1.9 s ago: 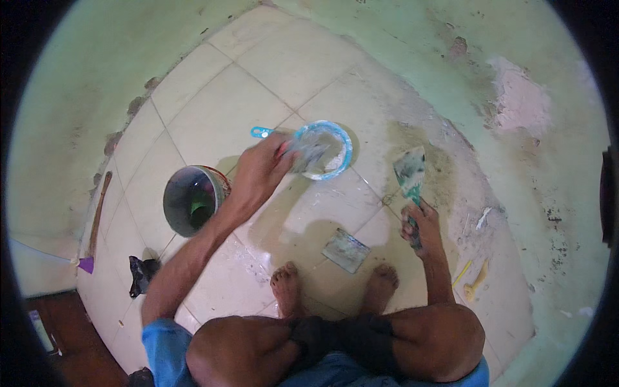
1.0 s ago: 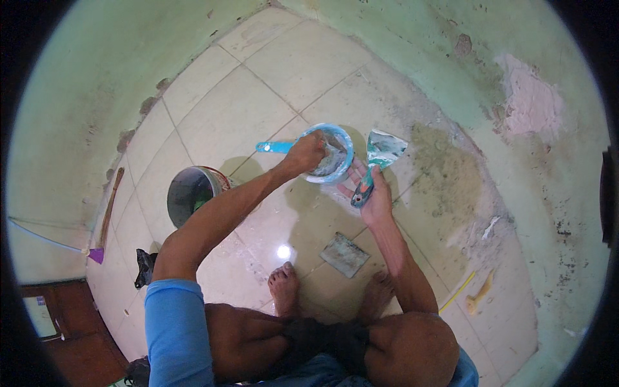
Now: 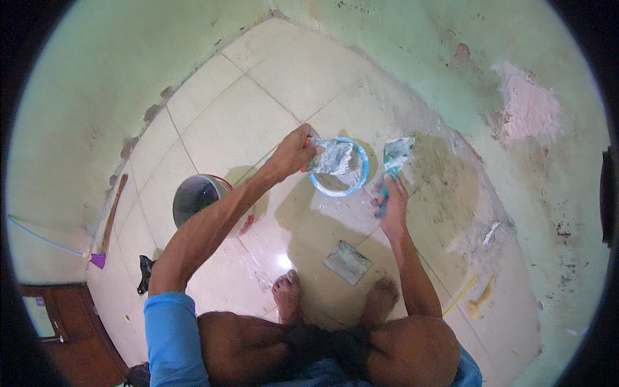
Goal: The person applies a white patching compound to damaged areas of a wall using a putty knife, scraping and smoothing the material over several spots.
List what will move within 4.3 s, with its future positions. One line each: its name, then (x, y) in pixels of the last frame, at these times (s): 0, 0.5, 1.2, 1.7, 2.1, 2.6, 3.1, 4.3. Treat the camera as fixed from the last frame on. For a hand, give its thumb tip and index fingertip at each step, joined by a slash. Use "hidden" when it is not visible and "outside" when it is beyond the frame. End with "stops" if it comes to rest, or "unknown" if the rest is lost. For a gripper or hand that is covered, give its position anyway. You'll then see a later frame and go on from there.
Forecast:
putty knife with teal handle: (393, 170) (368, 203) (395, 211) (487, 161) (483, 130) (460, 113) (467, 119) (423, 181)
flat metal scraper with orange grip: (332, 158) (348, 172) (339, 153) (257, 178) (218, 224) (225, 219) (238, 220) (381, 165)
left hand: (319, 149)/(312, 144) (317, 175)/(328, 164) (304, 161)/(318, 156) (233, 191)/(228, 174) (174, 236)/(186, 233) (183, 241)/(186, 230) (197, 233)/(200, 226) (370, 152)/(366, 144)
right hand: (386, 177)/(382, 179) (381, 213)/(368, 209) (411, 225)/(394, 228) (483, 171)/(469, 167) (469, 123)/(470, 127) (450, 107)/(451, 111) (457, 110)/(460, 118) (429, 199)/(429, 175)

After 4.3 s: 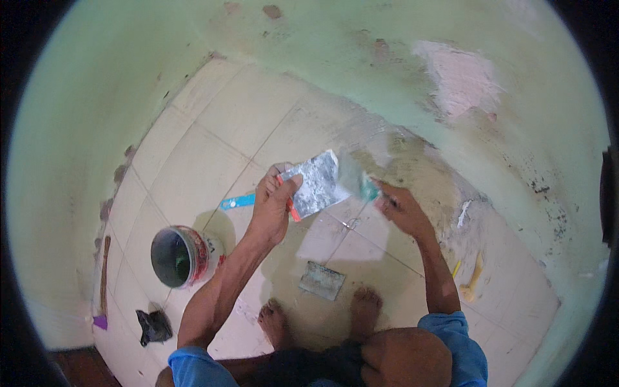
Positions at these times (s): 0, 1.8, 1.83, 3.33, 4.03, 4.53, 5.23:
putty knife with teal handle: (366, 188) (461, 152) (461, 155) (331, 189) (342, 204) (322, 198) (340, 199)
flat metal scraper with orange grip: (313, 185) (315, 201) (313, 200) (299, 200) (264, 184) (290, 181) (262, 185)
left hand: (298, 176)/(295, 169) (300, 208)/(297, 198) (299, 208)/(295, 198) (294, 202)/(294, 195) (252, 186)/(245, 183) (271, 196)/(267, 196) (256, 191)/(256, 182)
right hand: (375, 203)/(372, 180) (457, 160)/(469, 159) (454, 159)/(466, 157) (317, 198)/(327, 187) (344, 220)/(345, 209) (324, 213)/(327, 179) (346, 218)/(354, 182)

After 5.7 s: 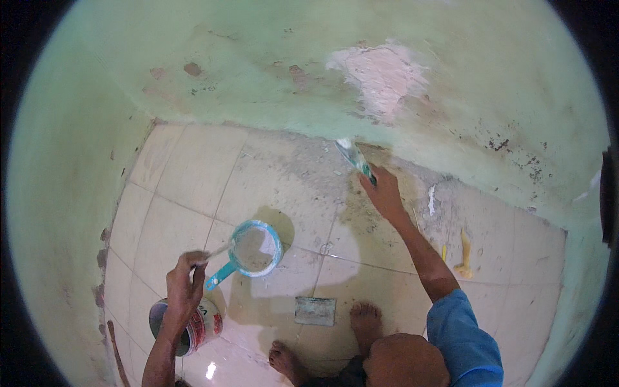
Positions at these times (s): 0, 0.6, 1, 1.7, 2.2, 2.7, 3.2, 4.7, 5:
putty knife with teal handle: (360, 162) (383, 134) (366, 126) (389, 139) (378, 140) (408, 143) (449, 113) (415, 131) (419, 137)
flat metal scraper with orange grip: (216, 253) (207, 320) (210, 317) (210, 327) (221, 320) (222, 326) (229, 321) (227, 321) (225, 326)
left hand: (202, 266)/(200, 257) (195, 329)/(192, 321) (198, 328)/(196, 321) (198, 336)/(196, 330) (208, 330)/(208, 323) (208, 336)/(206, 329) (218, 330)/(214, 323) (212, 327)/(208, 319) (212, 333)/(209, 325)
right hand: (361, 178)/(367, 167) (382, 138)/(387, 153) (365, 131)/(372, 145) (393, 144)/(398, 157) (381, 143)/(388, 157) (415, 149)/(418, 164) (457, 116)/(465, 130) (419, 136)/(409, 143) (430, 142)/(421, 149)

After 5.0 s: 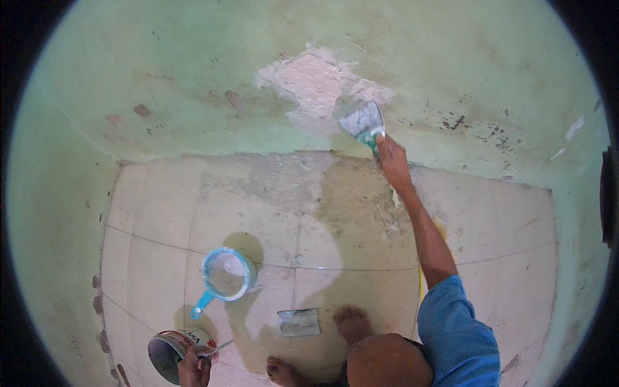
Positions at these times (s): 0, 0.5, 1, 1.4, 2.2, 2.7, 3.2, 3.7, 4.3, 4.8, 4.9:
putty knife with teal handle: (368, 134) (386, 142) (362, 144) (377, 126) (373, 129) (460, 165) (396, 135) (411, 147) (458, 144) (423, 124) (414, 130)
left hand: (206, 358)/(202, 351) (208, 358)/(204, 353) (206, 358)/(204, 353) (207, 357)/(205, 351) (205, 354)/(206, 349) (203, 350)/(199, 343) (201, 347)/(197, 340) (199, 350)/(195, 342) (196, 351)/(193, 345) (189, 351)/(188, 347) (190, 351)/(188, 346)
right hand: (380, 136)/(374, 145) (395, 142)/(386, 152) (371, 142)/(362, 153) (383, 127)/(372, 138) (377, 137)/(373, 148) (451, 165)/(458, 156) (386, 145)/(411, 136) (410, 154)/(416, 147) (447, 145)/(449, 142) (412, 142)/(430, 127) (398, 145)/(414, 131)

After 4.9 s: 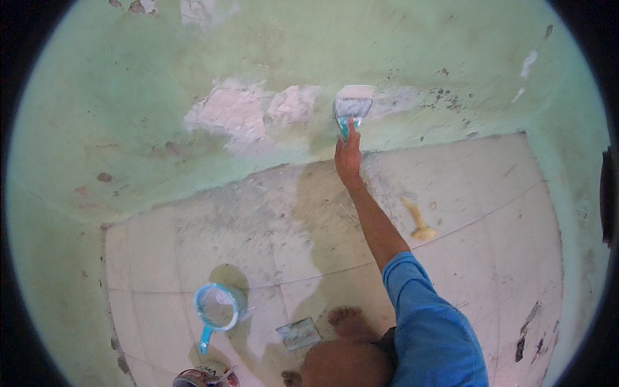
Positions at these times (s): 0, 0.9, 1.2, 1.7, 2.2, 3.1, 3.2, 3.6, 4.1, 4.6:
putty knife with teal handle: (348, 122) (346, 128) (334, 152) (332, 150) (424, 105) (408, 93) (370, 108) (438, 86) (446, 98) (445, 91)
flat metal scraper with orange grip: (227, 374) (226, 377) (224, 376) (225, 376) (226, 370) (222, 372) (222, 370) (225, 368) (225, 363) (220, 358)
left hand: outside/(207, 384) outside outside/(214, 386) (215, 386)/(208, 380) (215, 383)/(210, 378) (215, 385)/(208, 376) (215, 382)/(207, 375) (201, 378)/(207, 377) (206, 367)/(208, 366) (206, 362)/(209, 360)
right hand: (336, 141)/(348, 123) (335, 153)/(347, 133) (326, 170)/(337, 152) (333, 173)/(339, 151) (425, 124)/(431, 104) (396, 112)/(409, 97) (370, 131)/(380, 110) (430, 107)/(442, 89) (436, 108)/(446, 99) (437, 112)/(446, 98)

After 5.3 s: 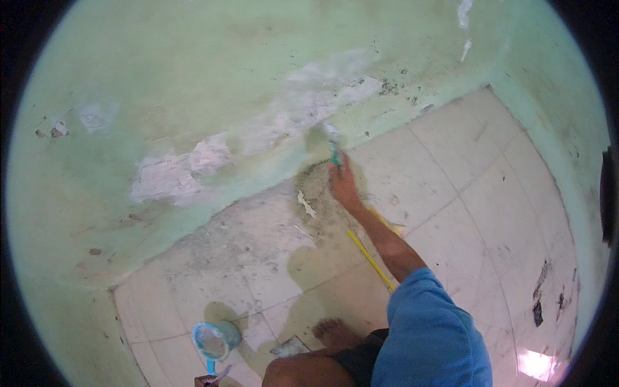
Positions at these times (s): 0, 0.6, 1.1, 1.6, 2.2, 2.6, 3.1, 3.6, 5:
putty knife with teal handle: (334, 145) (341, 128) (390, 118) (296, 163) (344, 138) (260, 212) (246, 270) (256, 243) (421, 99)
flat metal scraper with orange grip: (221, 374) (217, 375) (215, 369) (217, 361) (215, 373) (202, 335) (210, 296) (190, 293) (227, 294)
left hand: (206, 382)/(208, 379) (210, 383)/(210, 378) (203, 378)/(204, 373) (210, 368)/(206, 364) (206, 380)/(206, 375) (192, 342)/(190, 344) (197, 297)/(198, 292) (190, 305)/(186, 302) (222, 308)/(218, 303)
right hand: (336, 156)/(347, 139) (342, 146)/(352, 126) (384, 129)/(393, 117) (301, 180)/(308, 157) (325, 152)/(341, 136) (266, 221)/(262, 213) (260, 272)/(244, 263) (272, 257)/(264, 246) (416, 98)/(413, 92)

